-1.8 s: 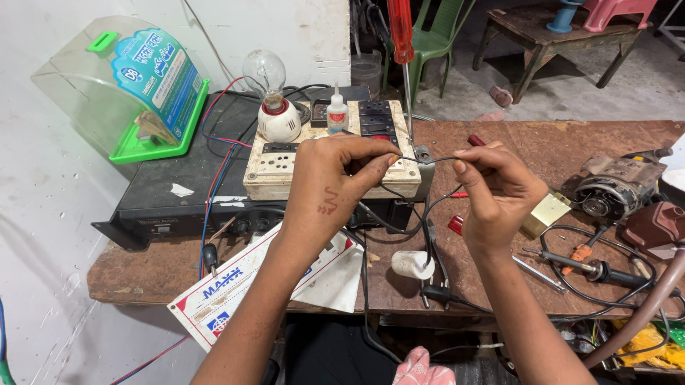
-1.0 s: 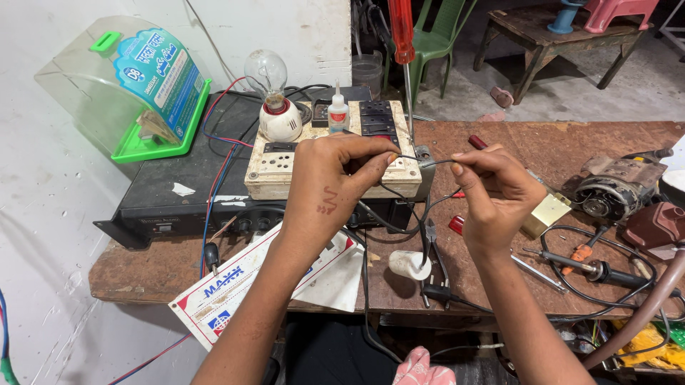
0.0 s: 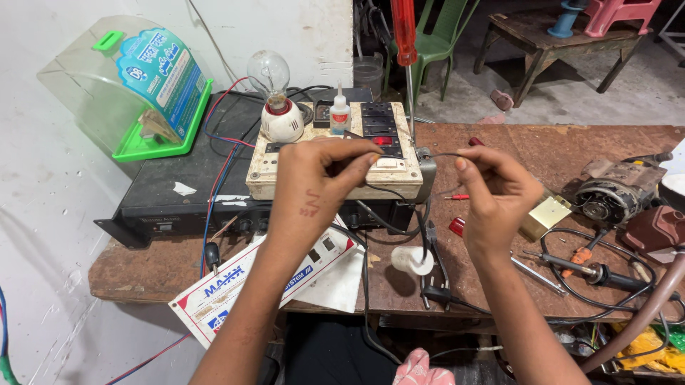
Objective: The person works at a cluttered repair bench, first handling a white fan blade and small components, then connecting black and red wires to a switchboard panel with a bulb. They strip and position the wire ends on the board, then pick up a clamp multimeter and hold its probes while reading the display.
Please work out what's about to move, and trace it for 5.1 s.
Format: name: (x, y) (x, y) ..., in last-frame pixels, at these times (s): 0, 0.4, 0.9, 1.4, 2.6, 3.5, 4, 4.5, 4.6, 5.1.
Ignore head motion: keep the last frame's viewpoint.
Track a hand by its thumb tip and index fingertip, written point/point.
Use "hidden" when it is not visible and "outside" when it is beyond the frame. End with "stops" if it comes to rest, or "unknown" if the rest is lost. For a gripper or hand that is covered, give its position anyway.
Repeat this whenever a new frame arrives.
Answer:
white cylindrical capacitor with black wires: (411, 259) (365, 249) (361, 249) (364, 248) (363, 248) (397, 242) (403, 244) (395, 248) (399, 246) (392, 249)
left hand: (372, 158)/(373, 149) (277, 162)/(277, 156) (261, 155)/(265, 156) (275, 157)/(277, 158) (281, 158)/(283, 160) (346, 138)/(346, 124) (348, 142)/(350, 126) (351, 143)/(353, 127) (355, 142)/(354, 128) (358, 141)/(355, 129)
right hand: (460, 159)/(464, 151) (351, 148)/(347, 143) (311, 145)/(308, 140) (309, 149)/(306, 146) (314, 152)/(308, 149) (417, 133)/(416, 126) (417, 138)/(418, 131) (418, 138)/(419, 129) stops

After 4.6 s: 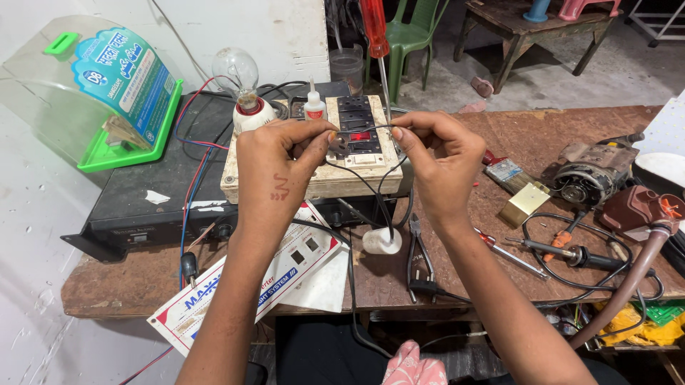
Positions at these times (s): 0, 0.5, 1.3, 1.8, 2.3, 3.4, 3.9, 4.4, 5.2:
white cylindrical capacitor with black wires: (381, 242) (374, 245) (355, 238) (356, 234) (364, 232) (390, 241) (389, 248) (380, 250) (382, 253)
left hand: (330, 138)/(329, 123) (333, 137)/(329, 124) (288, 146)/(288, 139) (240, 166)/(244, 164) (261, 160)/(263, 161) (341, 144)/(340, 133) (350, 153)/(351, 143) (352, 157)/(353, 147) (358, 158)/(359, 149)
right hand: (397, 129)/(397, 120) (399, 129)/(399, 122) (366, 134)/(363, 131) (299, 137)/(297, 132) (291, 150)/(285, 144) (409, 131)/(409, 122) (417, 148)/(417, 139) (415, 153)/(414, 143) (414, 157)/(412, 149)

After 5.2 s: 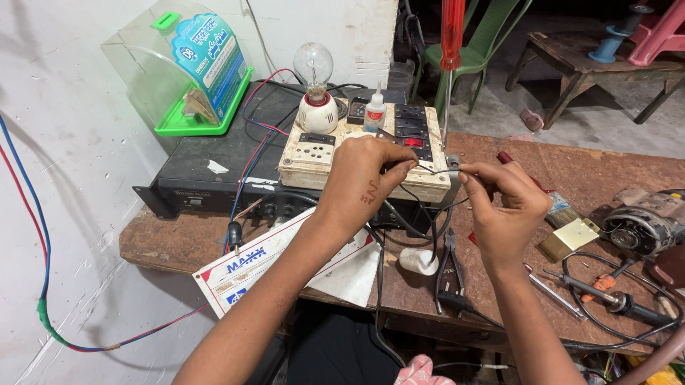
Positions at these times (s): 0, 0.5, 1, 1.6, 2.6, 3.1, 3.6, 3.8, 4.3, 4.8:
white cylindrical capacitor with black wires: (418, 262) (416, 264) (422, 261) (544, 279) (523, 267) (511, 263) stops
white MAXX DC converter panel: (285, 259) (285, 259) (285, 259) (285, 259) (285, 259) (285, 259) (284, 259) (287, 262) (286, 297) (369, 268)
left hand: (412, 166)/(414, 158) (407, 164)/(410, 153) (402, 164)/(405, 155) (480, 193)/(476, 166) (503, 267)/(505, 241) (336, 257)/(309, 200) (311, 282)/(296, 201) (317, 287)/(303, 204) (303, 331)/(308, 236) (349, 324)/(382, 209)
right hand: (466, 174)/(466, 166) (471, 175)/(472, 167) (483, 174)/(484, 167) (593, 166)/(598, 162) (509, 266)/(523, 243) (502, 262)/(513, 237) stops

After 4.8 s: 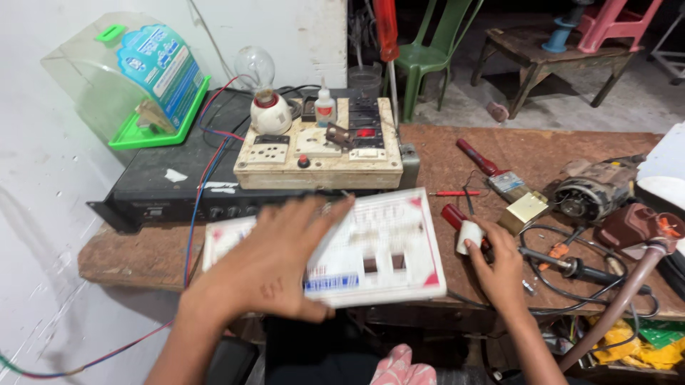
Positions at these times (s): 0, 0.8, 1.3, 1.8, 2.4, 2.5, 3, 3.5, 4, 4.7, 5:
white cylindrical capacitor with black wires: (469, 237) (471, 241) (470, 242) (470, 242) (452, 239) stops
white MAXX DC converter panel: (326, 255) (173, 71) (201, 142) (216, 144) hidden hidden hidden hidden hidden hidden hidden
left hand: (317, 315)/(340, 199) (218, 68)/(112, 23) (225, 114)/(191, 82) (428, 200)/(430, 184) (455, 304)/(467, 273) (450, 298)/(456, 266) (435, 287)/(440, 259) (435, 287)/(436, 253) (417, 287)/(423, 254) (386, 276)/(395, 259) (522, 301)/(521, 271)
right hand: (469, 241)/(476, 219) (467, 248)/(475, 226) (469, 250)/(478, 227) (468, 251)/(477, 226) (485, 251)/(495, 232) (482, 253)/(494, 233) (463, 253)/(475, 231) (447, 251)/(460, 229) (439, 248)/(452, 223) (463, 295)/(482, 260) outside

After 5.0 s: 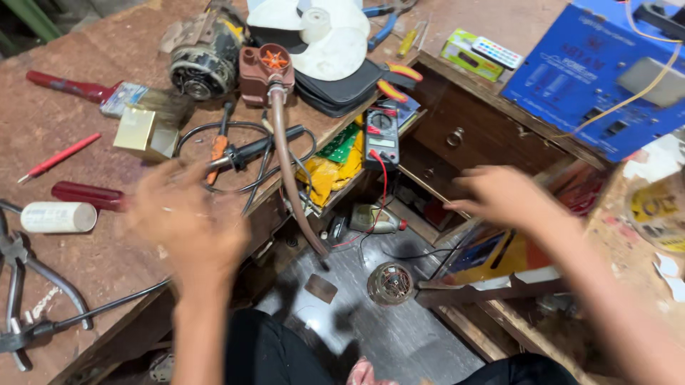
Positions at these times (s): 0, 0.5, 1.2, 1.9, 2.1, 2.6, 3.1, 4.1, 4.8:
clamp multimeter with yellow jaws: (381, 135) (381, 135) (381, 135) (381, 135) (383, 132) (407, 156) (428, 179) (112, 66) (460, 211)
red and black multimeter probe leads: (379, 210) (379, 210) (379, 210) (379, 210) (392, 209) (430, 259) (450, 302) (431, 193) (548, 325)
left hand: (230, 200)/(205, 175) (255, 203)/(264, 132) (257, 212)/(266, 142) (281, 190)/(269, 127) (280, 189)/(271, 128) (280, 183)/(265, 128) (417, 220)/(413, 214) (173, 144)/(148, 125) (414, 242)/(397, 183)
right hand: (448, 208)/(457, 185) (545, 219)/(563, 228) (543, 224)/(562, 234) (379, 152)/(400, 146) (372, 156)/(377, 171) (422, 181)/(428, 196) (431, 216)/(437, 244) (624, 220)/(618, 181) (544, 241)/(526, 215)

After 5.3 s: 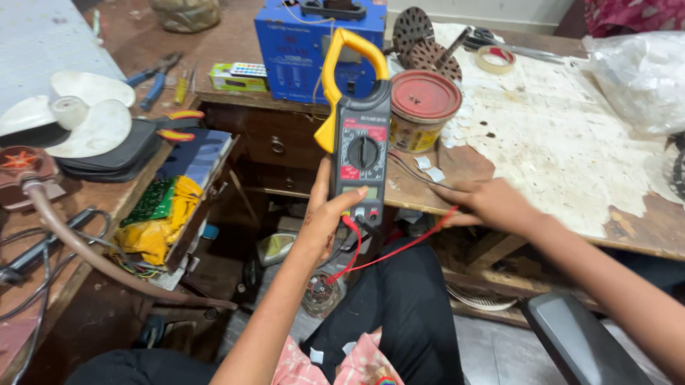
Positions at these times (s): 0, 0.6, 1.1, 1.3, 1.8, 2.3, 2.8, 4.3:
clamp multimeter with yellow jaws: (361, 141) (329, 128) (243, 134) (209, 136) (177, 150) (188, 147) outside outside
red and black multimeter probe leads: (401, 248) (405, 256) (392, 223) (391, 223) (378, 229) (360, 237) (137, 219) (9, 377)
left hand: (362, 192)/(334, 156) (331, 184)/(306, 136) (257, 193)/(216, 151) (231, 200)/(187, 154) (199, 214)/(148, 164) (206, 207)/(162, 164) outside outside
right hand: (445, 219)/(430, 184) (442, 223)/(421, 182) (450, 205)/(440, 171) (457, 187)/(449, 169) unknown

